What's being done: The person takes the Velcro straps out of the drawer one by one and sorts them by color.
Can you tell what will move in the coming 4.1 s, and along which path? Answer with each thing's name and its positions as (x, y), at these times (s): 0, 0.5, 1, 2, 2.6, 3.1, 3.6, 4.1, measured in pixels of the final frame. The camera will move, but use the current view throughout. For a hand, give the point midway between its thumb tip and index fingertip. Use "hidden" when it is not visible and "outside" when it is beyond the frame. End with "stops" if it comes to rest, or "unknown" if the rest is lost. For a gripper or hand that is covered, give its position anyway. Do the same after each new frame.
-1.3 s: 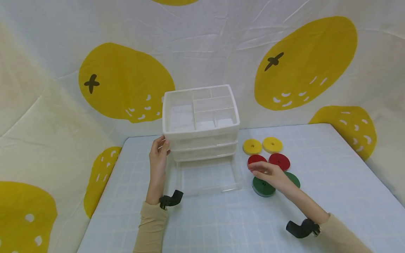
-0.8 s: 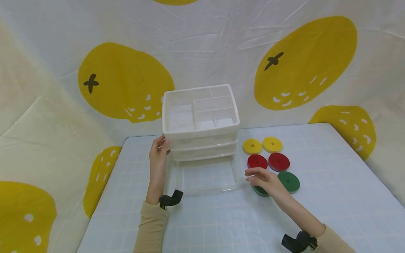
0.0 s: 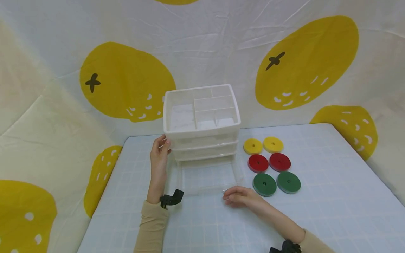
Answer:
clear plastic drawer: (209, 176) (209, 176) (208, 175) (208, 172) (207, 168) (207, 164) (206, 162) (206, 161)
right hand: (227, 197) (211, 198) (208, 193) (206, 185) (205, 175) (205, 168) (205, 164) (204, 163)

